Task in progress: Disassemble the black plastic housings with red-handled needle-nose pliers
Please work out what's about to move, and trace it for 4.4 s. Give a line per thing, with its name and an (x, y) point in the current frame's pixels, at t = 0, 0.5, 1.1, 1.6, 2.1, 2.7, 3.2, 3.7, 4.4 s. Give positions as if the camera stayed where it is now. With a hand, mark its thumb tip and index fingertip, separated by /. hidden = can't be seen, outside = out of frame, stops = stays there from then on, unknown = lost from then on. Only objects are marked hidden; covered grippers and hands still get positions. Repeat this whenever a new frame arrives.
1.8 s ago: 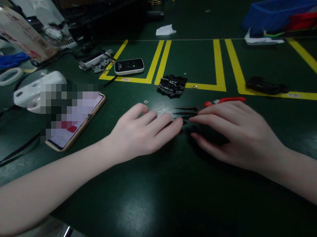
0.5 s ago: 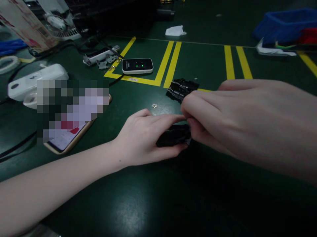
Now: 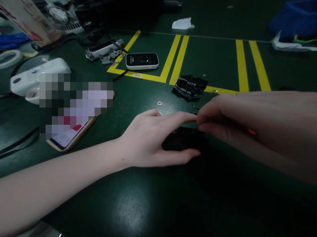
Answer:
red-handled needle-nose pliers: (238, 122) (238, 122) (238, 122) (238, 122) (238, 122) (238, 122) (238, 122) (277, 118) outside
black plastic housing: (180, 140) (184, 143) (184, 148) (184, 148) (178, 133) (174, 125) (181, 134) (181, 138) (193, 147)
left hand: (198, 154)/(196, 125) (204, 168)/(206, 114) (200, 175)/(210, 116) (199, 175)/(215, 118) (194, 147)/(206, 124) (186, 132)/(195, 108) (189, 143)/(191, 125) (187, 145)/(197, 127) (185, 143)/(202, 135)

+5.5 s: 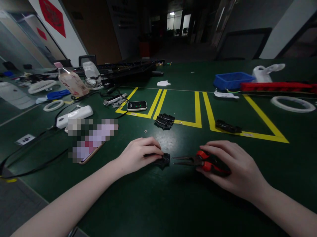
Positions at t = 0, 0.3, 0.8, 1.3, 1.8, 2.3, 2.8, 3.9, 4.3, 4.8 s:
red-handled needle-nose pliers: (204, 162) (202, 160) (201, 159) (208, 157) (205, 160) (206, 159) (204, 159) (207, 165) (211, 167) (213, 167)
black plastic housing: (160, 160) (160, 155) (158, 158) (164, 156) (164, 159) (164, 156) (164, 156) (167, 164) (170, 166) (171, 162)
left hand: (160, 155)/(163, 155) (160, 154)/(163, 154) (164, 171)/(164, 148) (166, 158)/(167, 153) (170, 163)/(171, 157) (171, 165)/(173, 158) (172, 167)/(171, 156) (176, 177)/(174, 160) (178, 178)/(178, 158) (176, 183)/(176, 146)
right hand: (203, 167)/(199, 147) (200, 169)/(197, 147) (200, 164)/(197, 146) (203, 163)/(203, 149) (203, 166)/(201, 150) (204, 165)/(200, 148) (202, 166)/(198, 150) (205, 168)/(200, 155) (209, 170)/(204, 157) (213, 170)/(206, 157)

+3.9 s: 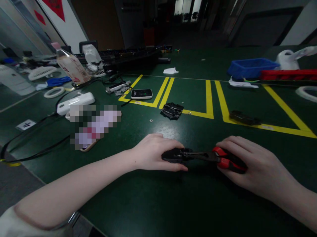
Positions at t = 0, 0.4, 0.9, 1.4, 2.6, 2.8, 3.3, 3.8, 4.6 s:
red-handled needle-nose pliers: (221, 158) (227, 160) (228, 160) (228, 158) (224, 146) (224, 146) (222, 152) (220, 156) (220, 152)
black plastic housing: (176, 155) (180, 157) (181, 153) (182, 148) (181, 138) (182, 142) (179, 148) (178, 149) (180, 147)
left hand: (186, 169)/(184, 151) (189, 170)/(188, 149) (188, 175)/(187, 136) (190, 166)/(197, 125) (196, 151)/(185, 133) (193, 153)/(185, 136) (188, 161)/(189, 148) (182, 161)/(192, 146) (191, 159)/(190, 147)
right hand: (218, 161)/(213, 147) (223, 164)/(219, 150) (228, 163)/(221, 149) (228, 160)/(221, 146) (222, 153)/(221, 142) (222, 153)/(221, 142) (224, 157)/(218, 145) (221, 160)/(215, 148) (221, 157)/(217, 146)

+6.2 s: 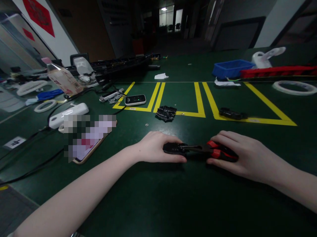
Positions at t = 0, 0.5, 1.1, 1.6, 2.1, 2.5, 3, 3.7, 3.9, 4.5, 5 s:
red-handled needle-nose pliers: (213, 149) (214, 149) (217, 149) (216, 149) (215, 150) (219, 142) (226, 136) (232, 145) (230, 140) (239, 118) (234, 133)
black plastic housing: (175, 149) (175, 148) (175, 148) (175, 149) (175, 148) (175, 145) (177, 132) (176, 130) (177, 128) (188, 139) (188, 140)
left hand: (187, 161)/(184, 149) (186, 160)/(185, 149) (186, 160)/(185, 150) (186, 159)/(186, 150) (186, 158)/(187, 147) (185, 155)/(187, 143) (184, 144)/(186, 131) (185, 132)/(182, 139) (185, 133)/(182, 139) (193, 142)/(191, 149) (193, 144)/(190, 151)
right hand: (209, 160)/(208, 145) (210, 160)/(209, 147) (210, 158)/(211, 147) (210, 160)/(211, 148) (210, 159)/(211, 147) (212, 148)/(214, 138) (234, 137)/(220, 132) (246, 162)/(241, 133) (243, 161)/(242, 126) (230, 124)/(254, 80) (218, 140)/(234, 85)

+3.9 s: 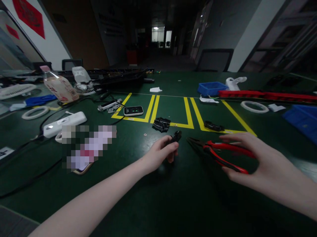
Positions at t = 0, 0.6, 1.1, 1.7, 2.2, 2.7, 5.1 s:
red-handled needle-nose pliers: (212, 149) (216, 133) (213, 145) (232, 166) (242, 164) (231, 170) (233, 177)
black plastic housing: (173, 140) (182, 149) (182, 149) (181, 152) (182, 157) (181, 162) (182, 163)
left hand: (180, 144)/(177, 149) (186, 151)/(184, 157) (186, 153)/(183, 158) (187, 160)/(188, 150) (188, 164)/(190, 151) (191, 171)/(194, 156) (195, 174)/(198, 165)
right hand: (221, 165)/(219, 139) (211, 138)/(224, 107) (204, 150)/(212, 111) (235, 173)/(246, 139) (264, 172)/(267, 157) (242, 183)/(254, 161) (242, 199)/(273, 176)

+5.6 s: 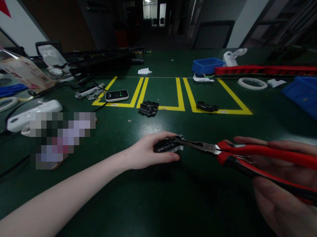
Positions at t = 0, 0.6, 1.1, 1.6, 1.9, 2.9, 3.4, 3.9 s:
black plastic housing: (167, 145) (166, 147) (166, 149) (167, 151) (166, 153) (166, 153) (177, 146) (170, 155)
left hand: (180, 157)/(184, 140) (177, 158)/(182, 147) (177, 166)/(178, 150) (174, 167)/(184, 148) (175, 172)/(182, 154) (176, 172)/(182, 154) (181, 162)/(181, 132) (180, 175)/(189, 141)

